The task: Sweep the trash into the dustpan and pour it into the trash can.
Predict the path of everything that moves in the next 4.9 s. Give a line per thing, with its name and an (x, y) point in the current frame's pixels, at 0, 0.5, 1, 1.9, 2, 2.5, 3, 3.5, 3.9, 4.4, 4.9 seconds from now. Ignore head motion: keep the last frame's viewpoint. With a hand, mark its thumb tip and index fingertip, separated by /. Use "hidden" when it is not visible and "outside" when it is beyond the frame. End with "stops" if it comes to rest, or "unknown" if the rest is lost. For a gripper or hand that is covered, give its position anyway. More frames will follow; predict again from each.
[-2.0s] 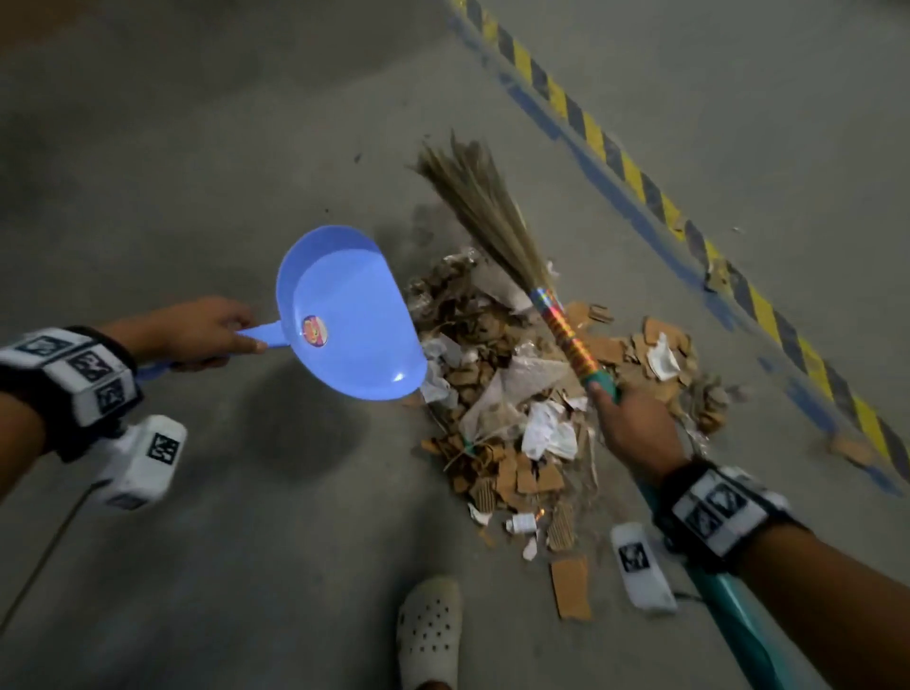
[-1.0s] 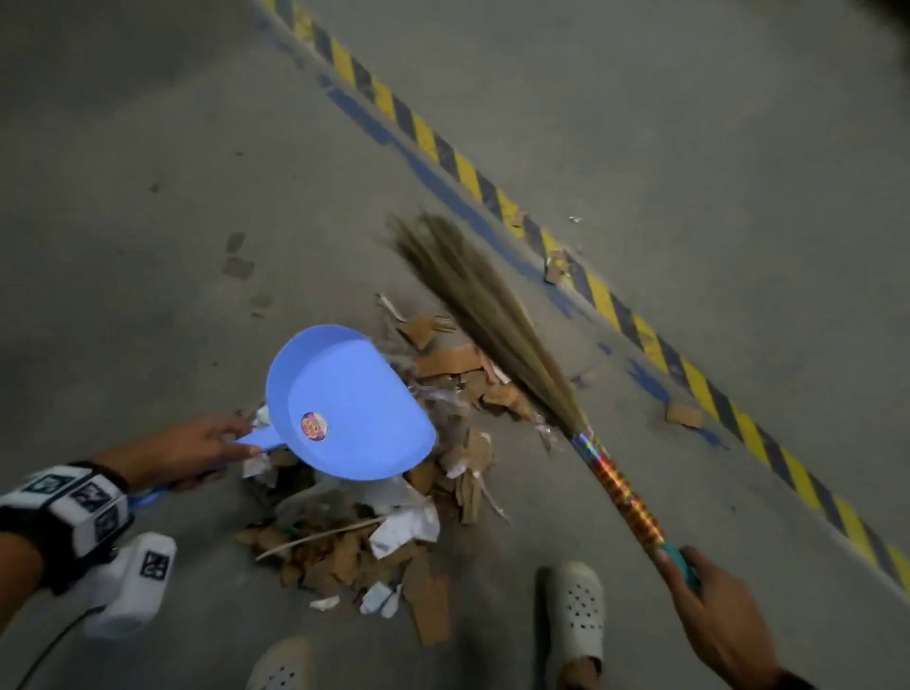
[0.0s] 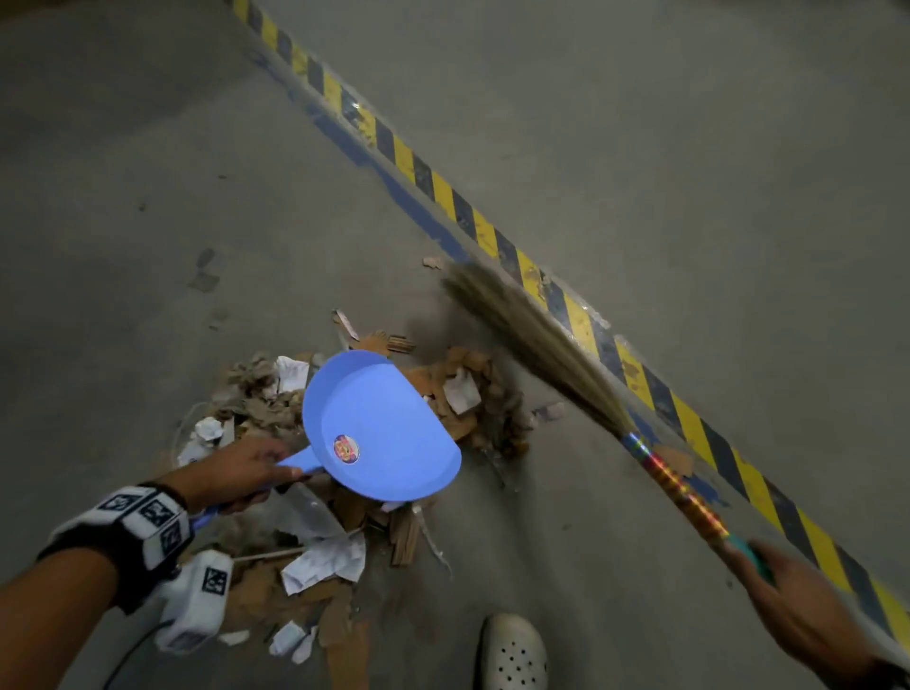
blue plastic dustpan: (375, 430) (331, 424) (298, 544) (387, 505) (401, 501) (309, 562) outside (169, 614) (186, 581) (56, 652) hidden
grass broom with teal handle: (636, 447) (476, 367) (590, 484) (711, 601) (696, 600) (545, 601) (424, 503) (378, 498) (322, 562) (257, 660) hidden
pile of cardboard, paper and plastic scraps: (320, 477) (336, 484) (285, 477) (285, 477) (285, 477) (288, 480) (281, 490) (273, 484) (242, 494) (220, 514) outside
left hand: (299, 468)/(280, 481) (279, 489)/(269, 507) (236, 614)/(214, 635) (318, 555)/(301, 565) (334, 550)/(313, 561) (237, 638)/(213, 658) outside (120, 677)/outside (187, 618)/(175, 635) outside unknown
right hand: (717, 527)/(731, 570) (527, 410)/(554, 438) (628, 584)/(653, 630) outside outside outside (478, 568)/(499, 607) (430, 551)/(449, 583) (380, 608)/(418, 643) outside unknown

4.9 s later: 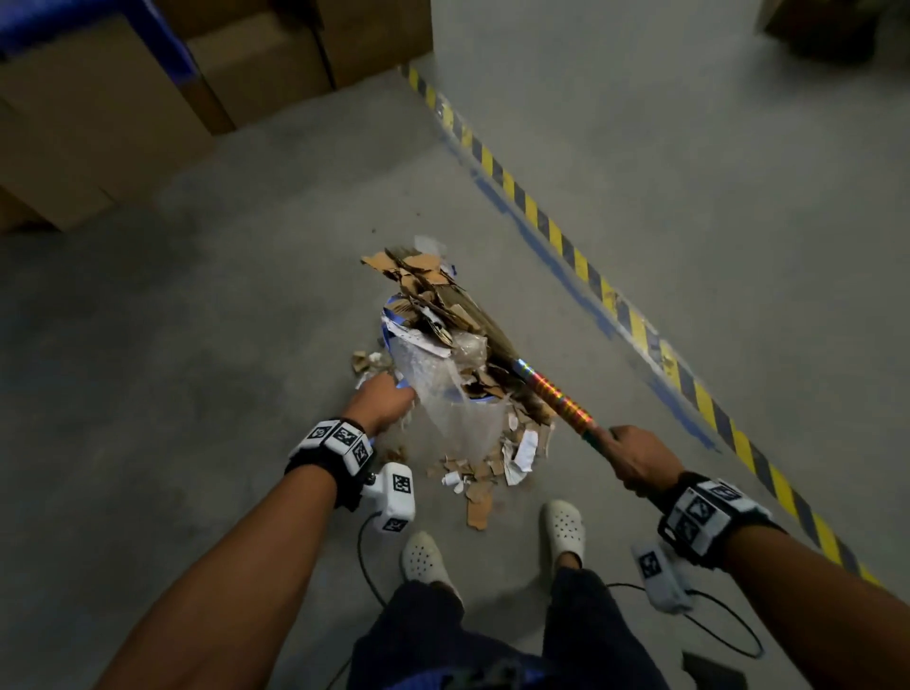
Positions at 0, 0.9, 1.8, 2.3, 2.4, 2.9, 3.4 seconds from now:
blue plastic dustpan: (415, 356) (299, 492) hidden hidden hidden hidden hidden
grass broom with teal handle: (522, 370) (468, 397) hidden hidden hidden hidden hidden
pile of cardboard, paper and plastic scraps: (444, 334) (314, 385) hidden hidden hidden hidden hidden
left hand: (413, 392)/(406, 401) (336, 559)/(337, 597) unknown
right hand: (588, 422)/(612, 460) (577, 419)/(624, 433) unknown

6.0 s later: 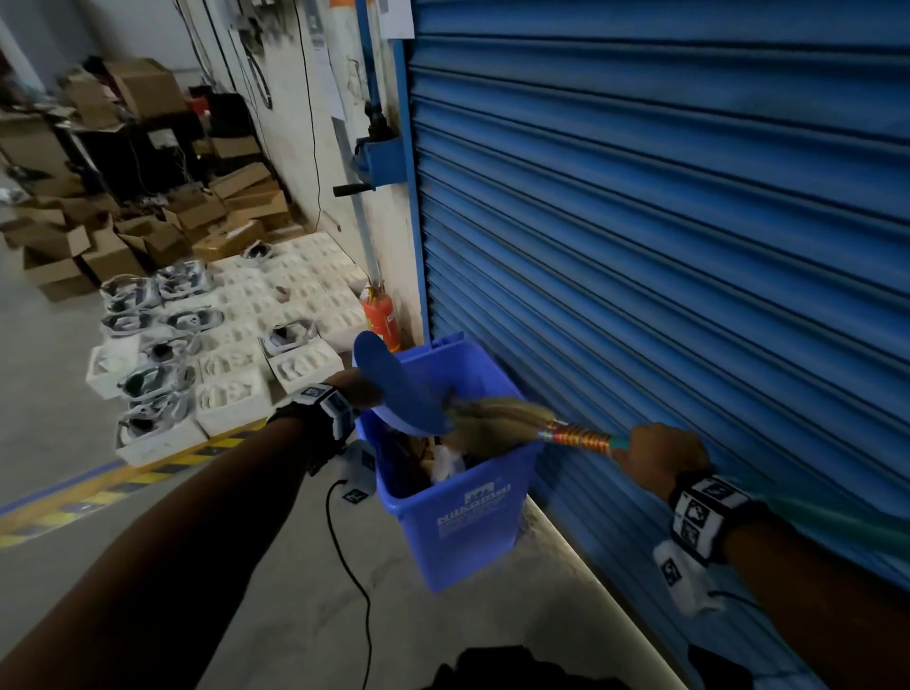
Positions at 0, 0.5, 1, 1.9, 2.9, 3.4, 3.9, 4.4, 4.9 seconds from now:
blue plastic dustpan: (397, 387) (406, 389) (429, 459) (70, 588) outside hidden hidden hidden hidden
grass broom with teal handle: (549, 431) (541, 413) (581, 445) (297, 503) outside outside hidden hidden hidden
left hand: (377, 397)/(367, 396) (390, 402)/(386, 398) (422, 477)/(410, 491) (60, 638)/outside outside unknown
right hand: (612, 447)/(637, 446) (609, 441)/(638, 445) (656, 484)/(685, 498) (359, 531)/(397, 534) outside outside unknown

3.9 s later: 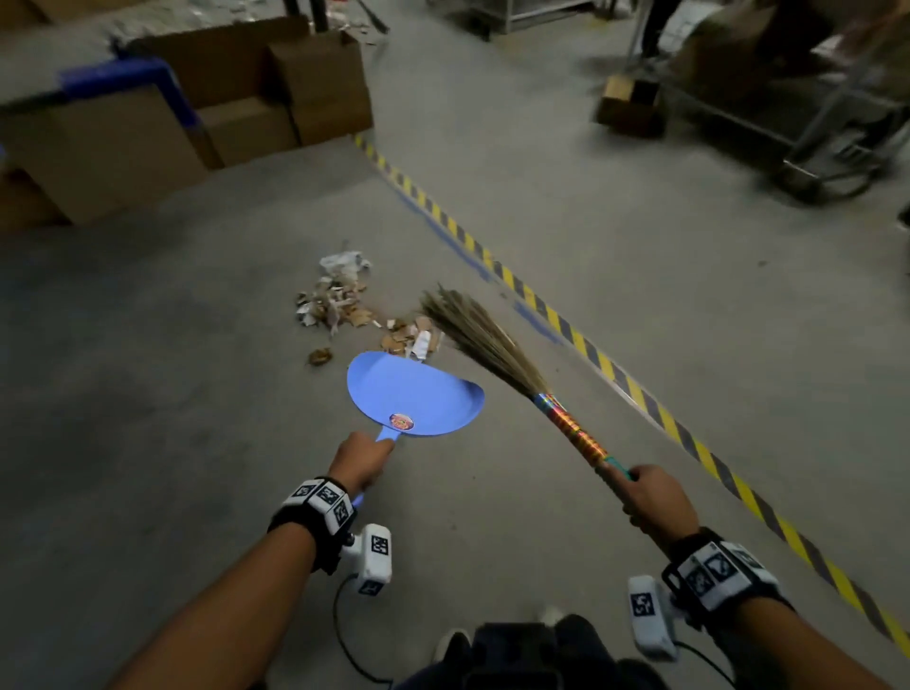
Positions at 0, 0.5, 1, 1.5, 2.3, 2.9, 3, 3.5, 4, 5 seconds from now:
blue plastic dustpan: (414, 396) (390, 317) (349, 334) (339, 317) (306, 348) (296, 292) (300, 285) (345, 312) (330, 320) (346, 337)
grass broom with teal handle: (545, 403) (479, 297) (418, 322) (410, 286) (352, 296) (369, 222) (360, 220) (394, 252) (351, 249) (392, 283)
heap of cardboard bits and crumpled paper: (355, 313) (355, 313) (355, 313) (355, 313) (355, 313) (355, 313) (355, 313) (357, 310) (364, 311) (382, 320)
left hand: (397, 433)/(382, 453) (381, 340)/(376, 351) (340, 354)/(340, 348) (336, 329)/(336, 332) (304, 369)/(305, 375) (289, 304)/(281, 315) (307, 300)/(305, 304) (358, 325)/(356, 333) (343, 333)/(341, 343) unknown
right hand: (597, 459)/(622, 497) (528, 311)/(553, 327) (454, 317)/(475, 320) (442, 283)/(460, 288) (379, 290)/(389, 286) (399, 218)/(410, 221) (390, 219)/(401, 221) (416, 234)/(432, 234) (374, 240)/(389, 240) unknown

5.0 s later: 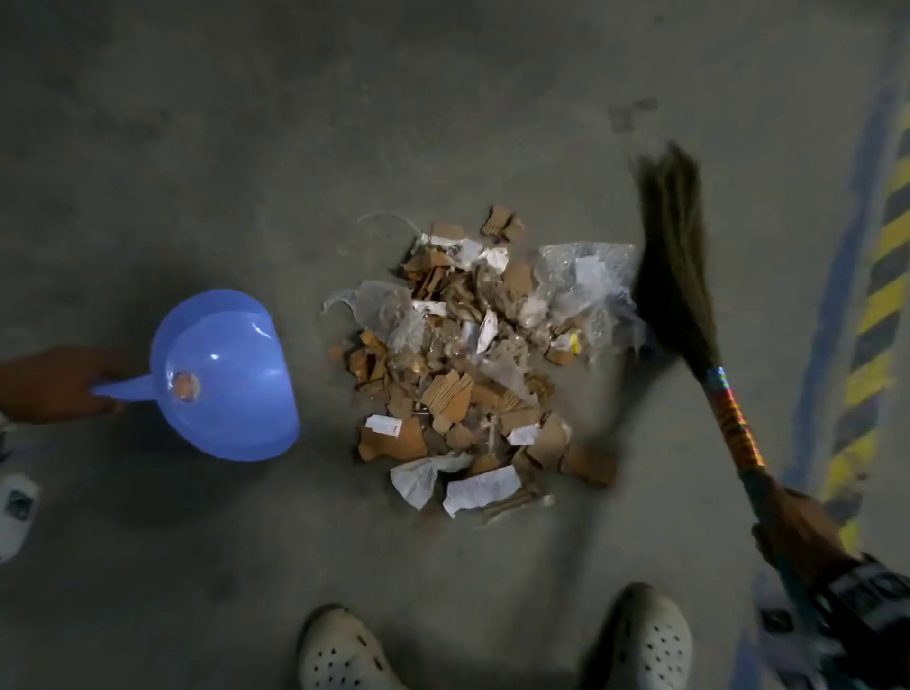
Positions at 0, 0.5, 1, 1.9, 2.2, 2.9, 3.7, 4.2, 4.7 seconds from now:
blue plastic dustpan: (342, 331) (349, 356) (432, 350) hidden hidden hidden hidden hidden hidden
grass broom with teal handle: (580, 323) (574, 392) (545, 409) hidden hidden hidden hidden hidden hidden
heap of cardboard bits and crumpled paper: (476, 356) (457, 350) (432, 290) hidden hidden hidden hidden hidden hidden

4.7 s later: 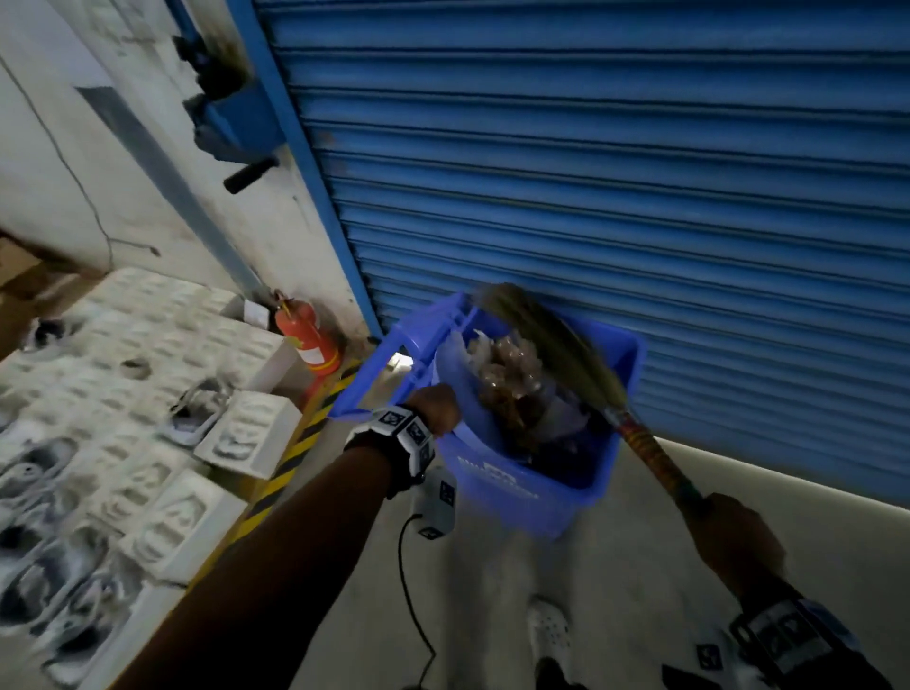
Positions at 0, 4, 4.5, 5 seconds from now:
blue plastic dustpan: (481, 398) (186, 319) (213, 395) (302, 501)
heap of cardboard bits and crumpled paper: (515, 387) (369, 365) (369, 365) hidden
small tan cardboard scrap: hidden (295, 433) (295, 433) (351, 611)
left hand: (448, 409)/(447, 411) (172, 333)/(161, 327) (205, 390)/(197, 386) (282, 494)/(274, 483)

